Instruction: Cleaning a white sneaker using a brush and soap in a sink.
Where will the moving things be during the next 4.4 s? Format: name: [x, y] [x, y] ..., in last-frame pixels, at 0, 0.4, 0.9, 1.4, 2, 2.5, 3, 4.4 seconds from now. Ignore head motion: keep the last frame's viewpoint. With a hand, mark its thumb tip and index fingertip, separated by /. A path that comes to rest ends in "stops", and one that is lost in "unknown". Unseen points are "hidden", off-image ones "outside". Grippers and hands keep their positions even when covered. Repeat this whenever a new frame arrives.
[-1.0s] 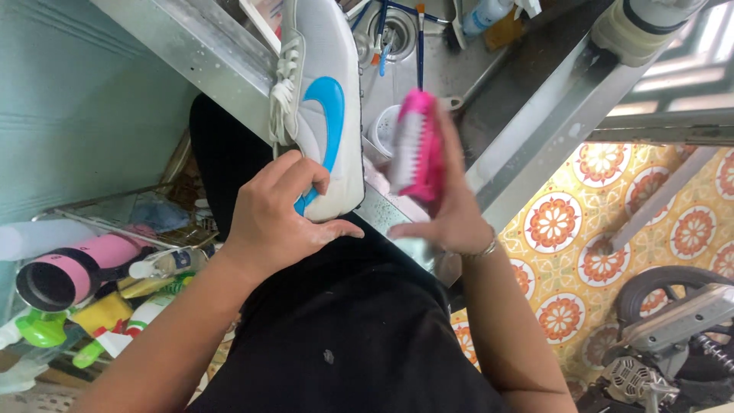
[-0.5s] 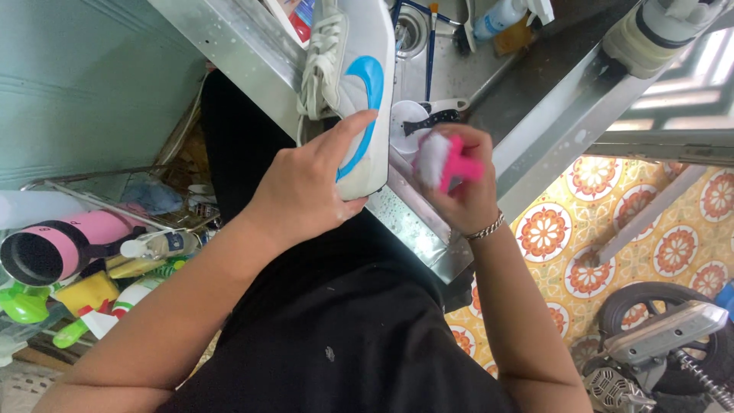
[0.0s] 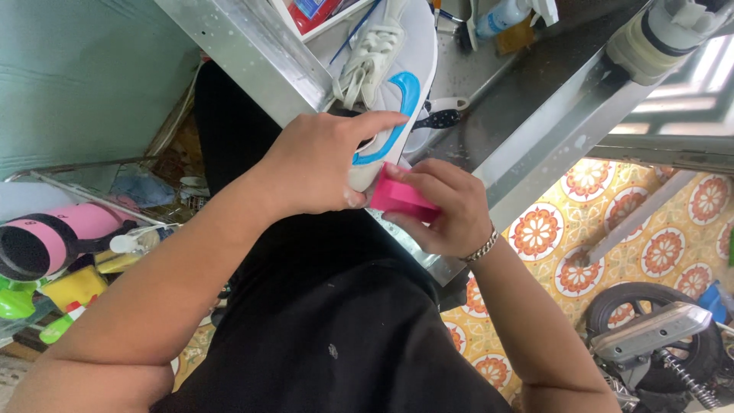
white sneaker with blue swoosh: [390, 83] [388, 86] [387, 88] [391, 90] [389, 93] [390, 91] [372, 89] [413, 115]
pink scrub brush: [401, 196] [424, 154] [423, 160] [420, 166] [421, 162] [428, 152] [435, 115] [433, 183]
left hand: [362, 204]/[403, 119] [364, 205]/[401, 114] [363, 206]/[405, 123] [361, 206]/[405, 125] [359, 205]/[408, 128] [362, 207]/[407, 122] [340, 202]/[363, 102] [376, 167]/[403, 117]
right hand: [388, 216]/[392, 171] [403, 181]/[418, 142] [407, 178]/[418, 132] [405, 184]/[416, 160] [410, 181]/[421, 149] [415, 173]/[438, 148] [427, 128]/[452, 98] [410, 199]/[438, 167]

